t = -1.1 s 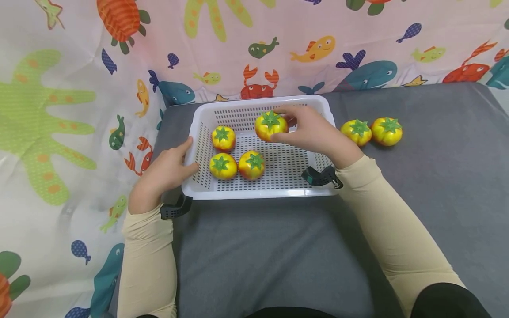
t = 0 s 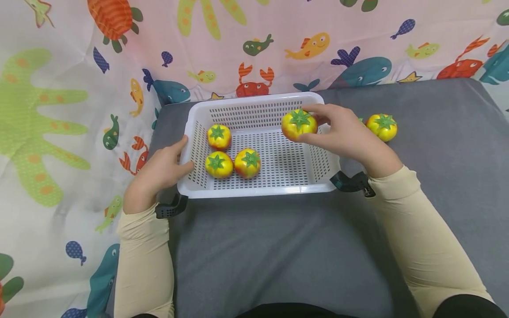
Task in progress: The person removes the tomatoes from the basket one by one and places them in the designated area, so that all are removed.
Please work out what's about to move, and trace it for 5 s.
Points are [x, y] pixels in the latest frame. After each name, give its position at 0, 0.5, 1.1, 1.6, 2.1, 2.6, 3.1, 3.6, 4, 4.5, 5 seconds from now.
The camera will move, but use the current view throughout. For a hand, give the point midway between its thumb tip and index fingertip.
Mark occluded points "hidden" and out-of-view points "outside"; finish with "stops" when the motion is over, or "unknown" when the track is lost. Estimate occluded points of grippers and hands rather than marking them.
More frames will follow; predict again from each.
yellow toy tomato: [299, 125] [316, 128] [336, 128] [348, 129] [356, 132] [358, 136] [358, 143] [363, 145] [363, 151] stops
right hand: [301, 125] [317, 127] [337, 129] [348, 129] [357, 132] [359, 136] [359, 142] [363, 146] [364, 152] stops

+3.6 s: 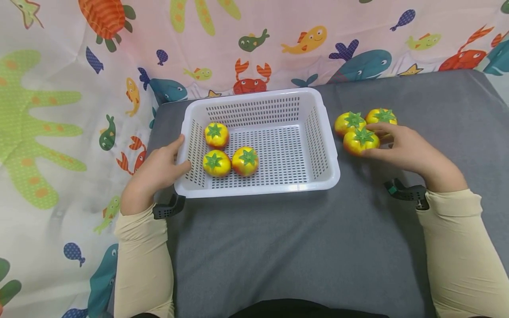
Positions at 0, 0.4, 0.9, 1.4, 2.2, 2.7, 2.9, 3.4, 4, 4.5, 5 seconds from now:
yellow toy tomato: [361, 141] [362, 147] [360, 151] stops
right hand: [363, 142] [363, 148] [362, 151] [362, 150] [364, 150] [367, 147] [368, 143] [361, 131] [335, 127] [317, 127] [296, 126]

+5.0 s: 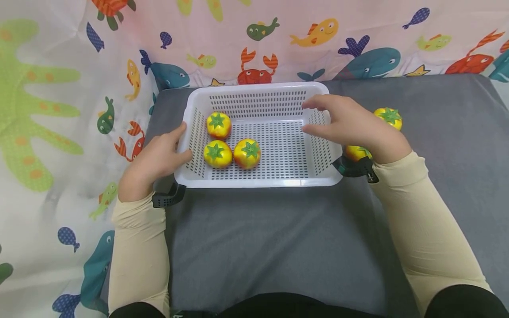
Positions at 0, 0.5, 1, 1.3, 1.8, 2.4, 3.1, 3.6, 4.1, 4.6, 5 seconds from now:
right hand: [304, 121] [286, 125] [270, 127] [261, 130] [252, 129] [247, 132] [246, 147] [246, 153] stops

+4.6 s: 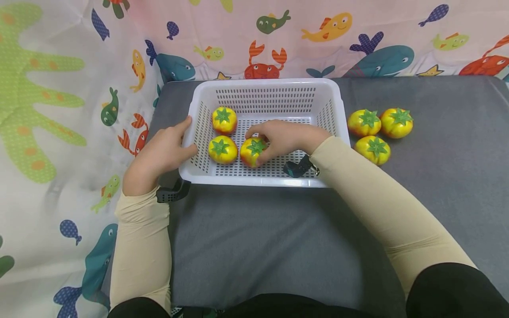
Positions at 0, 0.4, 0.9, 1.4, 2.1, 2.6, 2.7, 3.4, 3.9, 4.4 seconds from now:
yellow-red toy tomato: [254, 152] [255, 152] [254, 150] [254, 146] [258, 143] [266, 144] [268, 144] [296, 135] [321, 137] [341, 139]
right hand: [253, 153] [253, 154] [252, 150] [251, 146] [256, 143] [264, 144] [267, 144] [294, 136] [319, 135] [340, 138]

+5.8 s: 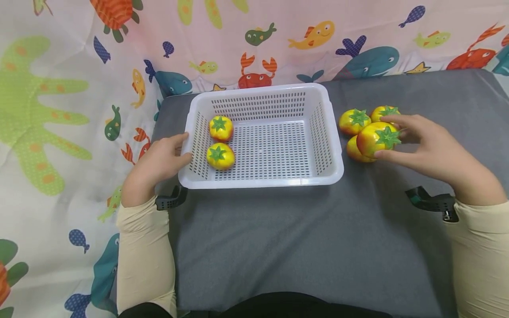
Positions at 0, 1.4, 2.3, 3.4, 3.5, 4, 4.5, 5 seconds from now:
yellow-red toy tomato: [378, 141] [404, 145] [400, 146] [392, 144] stops
right hand: [376, 138] [404, 142] [399, 143] [404, 139] [405, 138] [401, 131] [385, 128] [368, 122]

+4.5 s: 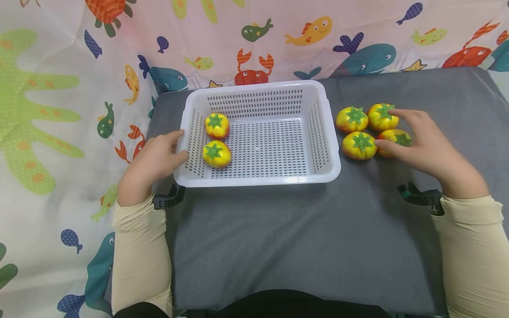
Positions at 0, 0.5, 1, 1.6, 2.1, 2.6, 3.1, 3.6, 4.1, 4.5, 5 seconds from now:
right hand: [382, 126] [365, 120] [351, 112] [335, 100] [315, 98] [296, 98] [279, 100] [262, 102] [246, 108] [237, 112] [226, 118]

